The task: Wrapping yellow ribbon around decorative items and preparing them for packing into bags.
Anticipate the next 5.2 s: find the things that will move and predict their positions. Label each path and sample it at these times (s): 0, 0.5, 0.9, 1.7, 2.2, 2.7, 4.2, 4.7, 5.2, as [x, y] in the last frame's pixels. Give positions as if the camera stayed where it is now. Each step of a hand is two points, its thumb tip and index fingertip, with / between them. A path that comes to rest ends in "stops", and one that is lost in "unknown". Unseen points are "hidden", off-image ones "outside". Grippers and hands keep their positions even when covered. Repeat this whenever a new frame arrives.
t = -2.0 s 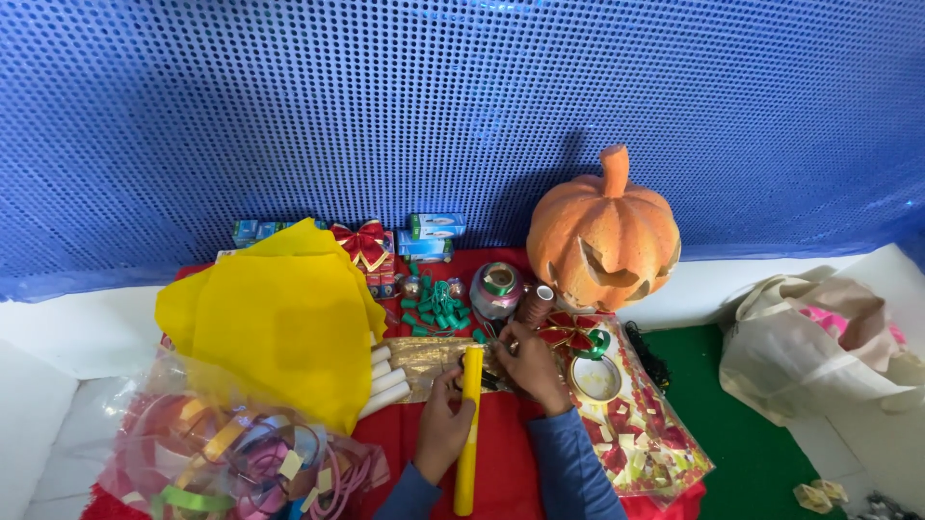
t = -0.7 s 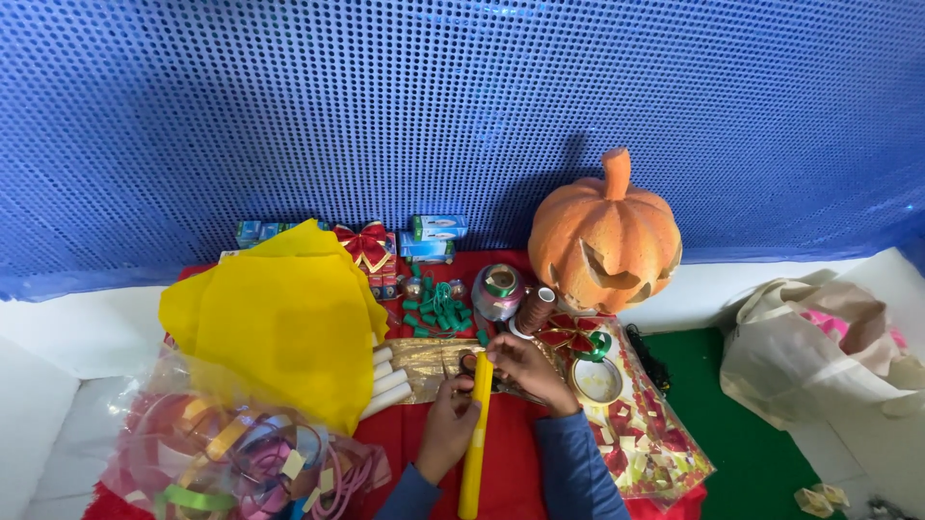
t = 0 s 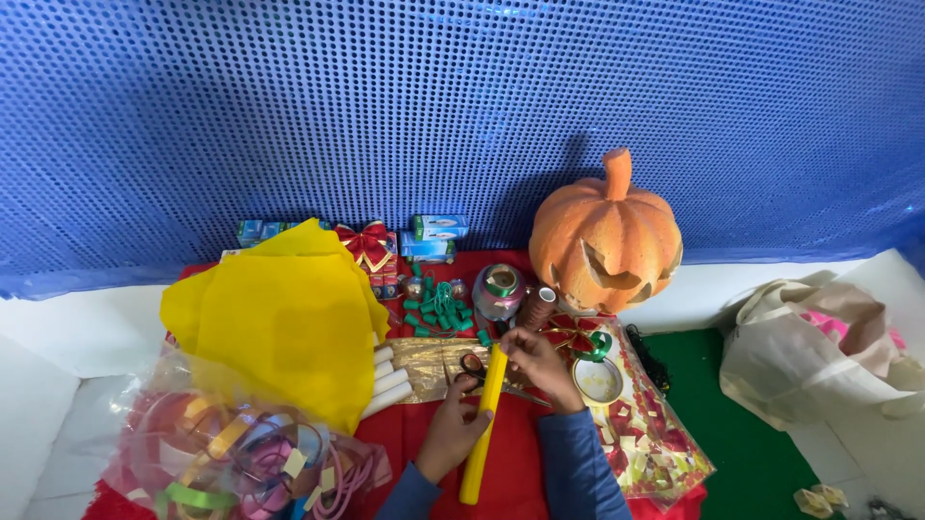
yellow rolled tube: [484, 423] [487, 414] [485, 410] [498, 462] [495, 465] [492, 466] [492, 464] [489, 455] [490, 456]
clear plastic bag of ribbons: [244, 451] [244, 451] [244, 451] [244, 451] [244, 451] [244, 451] [244, 451] [257, 451] [286, 440]
left hand: [490, 411]/[476, 381] [491, 412]/[491, 400] [491, 413]/[489, 394] [451, 493]/[451, 461] [440, 495]/[442, 465] [435, 508]/[444, 460] outside/[427, 503] outside outside/[238, 505]
right hand: [503, 347]/[500, 349] [511, 339]/[508, 344] [516, 340]/[510, 341] [563, 451]/[559, 448] [567, 451]/[564, 451] [565, 453]/[562, 452] [569, 453]/[561, 441] [565, 458]/[563, 434] [505, 462]/[493, 427]

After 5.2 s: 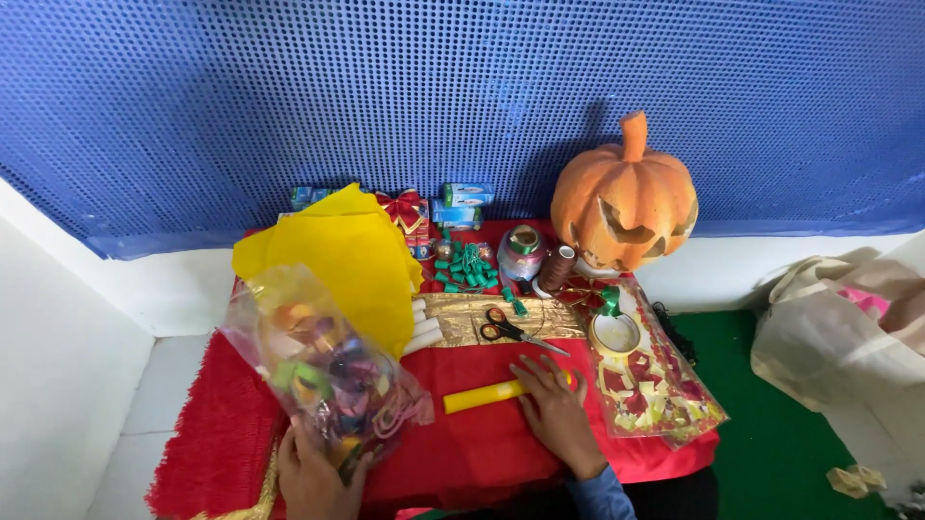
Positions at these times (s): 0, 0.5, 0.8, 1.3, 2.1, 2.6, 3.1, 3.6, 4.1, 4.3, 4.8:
yellow rolled tube: [509, 390] [533, 373] [543, 379] stops
clear plastic bag of ribbons: [330, 376] [407, 393] [430, 397] [480, 437] [506, 462] [498, 457] [483, 445] [469, 413] [386, 385] [342, 378] [288, 398]
yellow satin ribbon: hidden hidden hidden hidden hidden hidden [572, 445] [657, 423] [648, 393] [624, 380] [660, 404]
left hand: [369, 459]/[292, 419] [365, 459]/[340, 444] [384, 470]/[368, 452] [440, 491]/[442, 479] [506, 503]/[494, 487] [497, 501]/[491, 478] [436, 476]/[431, 457] [414, 476]/[397, 441] [374, 453]/[340, 430] [347, 446]/[310, 430] [297, 445]/[237, 444]
right hand: [522, 398]/[512, 366] [546, 392]/[553, 361] [571, 384]/[576, 359] [613, 458]/[601, 433] [567, 458]/[554, 430] unknown

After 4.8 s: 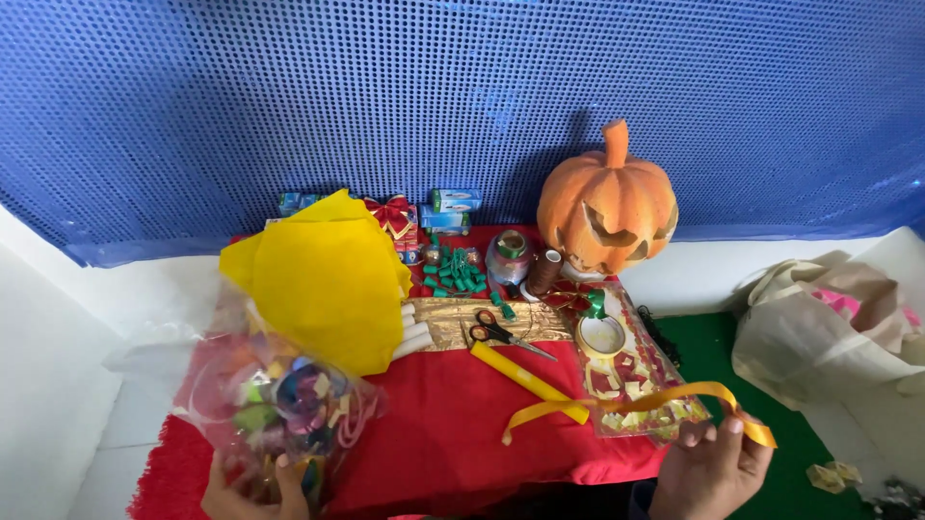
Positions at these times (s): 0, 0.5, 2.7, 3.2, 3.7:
yellow satin ribbon: [643, 403] [622, 408] [424, 484] [417, 474] [457, 463]
left hand: [284, 453]/[222, 452] [291, 450]/[209, 477] unknown
right hand: [739, 419]/[739, 417] [684, 405]/[686, 399] [557, 442]/[559, 440] [586, 428]/[590, 426] [669, 422]/[667, 429]

